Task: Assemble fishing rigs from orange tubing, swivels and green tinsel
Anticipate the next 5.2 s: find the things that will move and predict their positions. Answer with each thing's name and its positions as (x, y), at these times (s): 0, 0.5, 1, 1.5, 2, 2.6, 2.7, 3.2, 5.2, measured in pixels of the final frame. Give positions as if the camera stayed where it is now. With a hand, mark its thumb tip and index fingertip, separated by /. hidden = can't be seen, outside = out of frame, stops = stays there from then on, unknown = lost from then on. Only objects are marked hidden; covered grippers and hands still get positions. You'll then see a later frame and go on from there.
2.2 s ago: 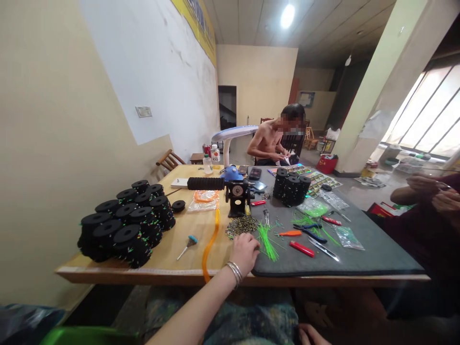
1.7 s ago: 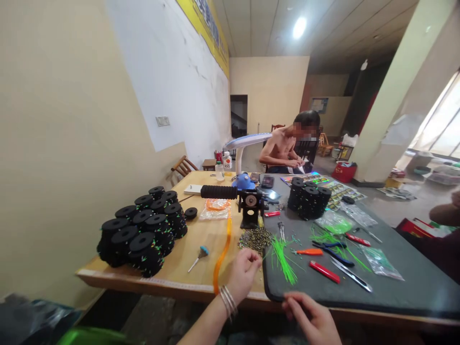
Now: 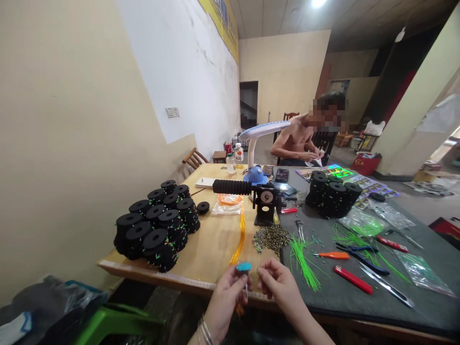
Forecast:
small needle tool with turquoise round head: (244, 270) (249, 271) (244, 269) (242, 269) (243, 269) (241, 271) (240, 271) (240, 261) (259, 293)
left hand: (250, 273)/(250, 273) (256, 276)/(253, 276) (257, 267)/(251, 278) (255, 267)/(246, 279) (256, 268)/(248, 281) (257, 268)/(254, 270) (258, 268)/(255, 271) (255, 262)/(249, 267) (274, 296)/(269, 314)
right hand: (258, 268)/(260, 275) (257, 271)/(259, 278) (260, 267)/(263, 277) (255, 271)/(262, 282) (254, 271)/(263, 282) (258, 268)/(263, 277) (258, 267)/(264, 277) (266, 260)/(270, 270) (276, 292)/(275, 297)

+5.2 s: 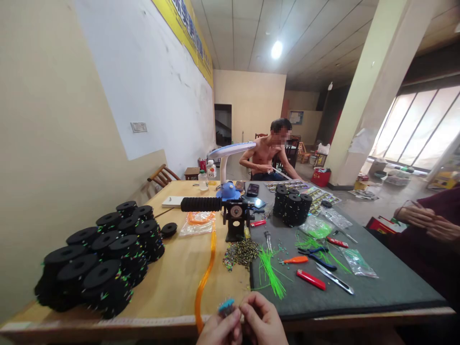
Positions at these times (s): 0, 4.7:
right hand: (243, 302)/(244, 310) (325, 256)/(322, 258)

